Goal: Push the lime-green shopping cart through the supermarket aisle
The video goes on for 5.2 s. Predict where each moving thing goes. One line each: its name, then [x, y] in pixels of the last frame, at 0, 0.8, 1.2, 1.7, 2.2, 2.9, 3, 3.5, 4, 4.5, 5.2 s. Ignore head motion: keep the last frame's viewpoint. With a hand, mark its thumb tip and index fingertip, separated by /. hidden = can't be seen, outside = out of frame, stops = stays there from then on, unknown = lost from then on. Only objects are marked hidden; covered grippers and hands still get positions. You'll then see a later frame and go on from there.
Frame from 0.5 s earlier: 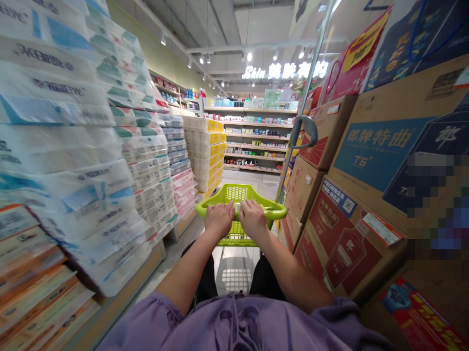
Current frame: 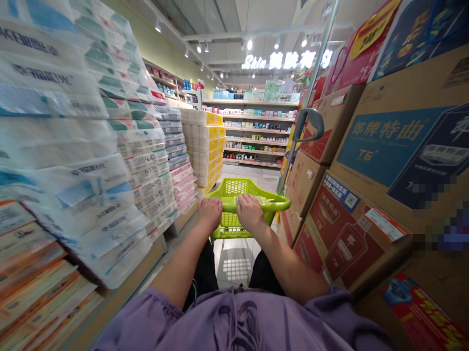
small pale wiping cloth: [244, 202] [247, 201] hidden hidden hidden hidden hidden hidden [265, 203] [264, 204] [232, 203]
right hand: [238, 204]/[236, 198] [247, 200]/[243, 199] [232, 207]/[229, 201] [232, 207]/[227, 201] [235, 206]/[231, 200] [234, 206]/[230, 201] [237, 204]/[234, 200] [237, 204]/[234, 199] [266, 198]/[262, 195] [265, 199]/[262, 195] [232, 206]/[229, 200]

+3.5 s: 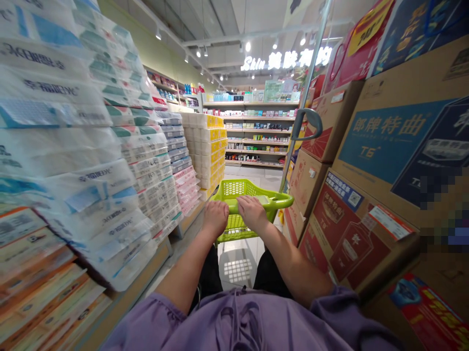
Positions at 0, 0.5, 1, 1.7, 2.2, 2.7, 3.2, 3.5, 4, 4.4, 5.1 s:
small pale wiping cloth: hidden [266, 203] [265, 205] [233, 204] [261, 200] [229, 205] [234, 211] [233, 208] hidden hidden hidden
left hand: [227, 207]/[226, 210] [227, 207]/[226, 211] [225, 207]/[224, 211] [226, 208]/[225, 211] [228, 207]/[227, 211] [232, 212]/[226, 211] [230, 211]/[233, 201] [231, 215]/[237, 206] [225, 213]/[226, 207] [227, 212]/[228, 207] [224, 210]/[224, 207]
right hand: [239, 205]/[236, 201] [268, 198]/[264, 196] [267, 200]/[263, 195] [233, 208]/[230, 202] [261, 198]/[258, 196] [230, 186]/[223, 189] [241, 206]/[241, 198] [238, 212]/[239, 200] [240, 210]/[238, 202] stops

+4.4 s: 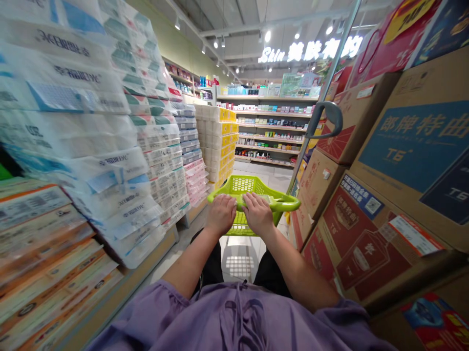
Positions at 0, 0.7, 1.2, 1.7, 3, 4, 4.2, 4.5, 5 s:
left hand: [233, 206]/[235, 201] [231, 203]/[231, 200] [221, 201]/[222, 199] [236, 206]/[236, 203] [234, 212]/[236, 202] [231, 207]/[232, 201] [227, 204]/[227, 201] [234, 208]/[235, 201] [228, 209]/[230, 200]

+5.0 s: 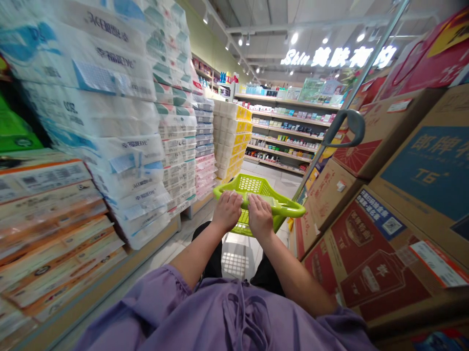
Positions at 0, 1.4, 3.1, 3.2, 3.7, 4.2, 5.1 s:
left hand: [238, 206]/[241, 197] [249, 210]/[256, 199] unknown
right hand: [250, 205]/[248, 196] [258, 207]/[257, 198] [248, 212]/[251, 197] [249, 210]/[253, 197] [244, 211]/[246, 198] [265, 214]/[260, 202] [250, 210]/[247, 199]

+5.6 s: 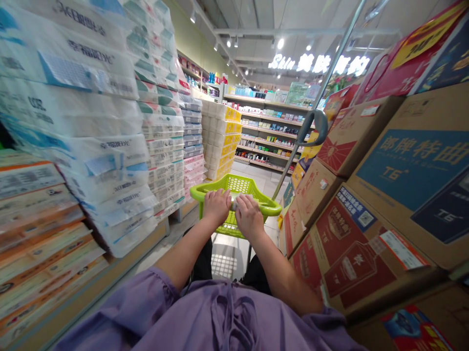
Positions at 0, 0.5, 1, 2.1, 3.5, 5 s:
lime-green shopping cart: [234, 205] [235, 205] [234, 205] [232, 206] [239, 205] [243, 209]
small pale wiping cloth: [235, 204] [238, 203] [232, 201] [247, 205] [250, 212] [234, 210]
left hand: [230, 197]/[229, 191] [230, 201]/[230, 193] [230, 201]/[230, 193] [220, 194]/[222, 186] [245, 204]/[244, 211] [223, 200]/[220, 209]
right hand: [239, 209]/[235, 199] [239, 204]/[237, 197] [236, 205]/[234, 198] [249, 205]/[248, 204] [254, 213]/[248, 206] [238, 210]/[233, 204]

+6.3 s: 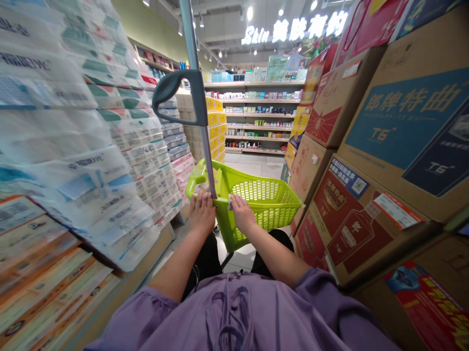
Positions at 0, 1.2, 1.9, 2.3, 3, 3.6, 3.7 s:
small pale wiping cloth: [231, 203] [235, 205] [237, 207] [227, 203] [244, 205] [237, 205] [242, 204]
left hand: [214, 206]/[210, 193] [211, 207]/[207, 193] [212, 207]/[209, 192] [214, 207]/[211, 190] [229, 211]/[230, 198] stops
right hand: [235, 210]/[229, 197] [239, 209]/[234, 199] [242, 209]/[235, 201] [231, 205]/[225, 199] [243, 206]/[237, 201] stops

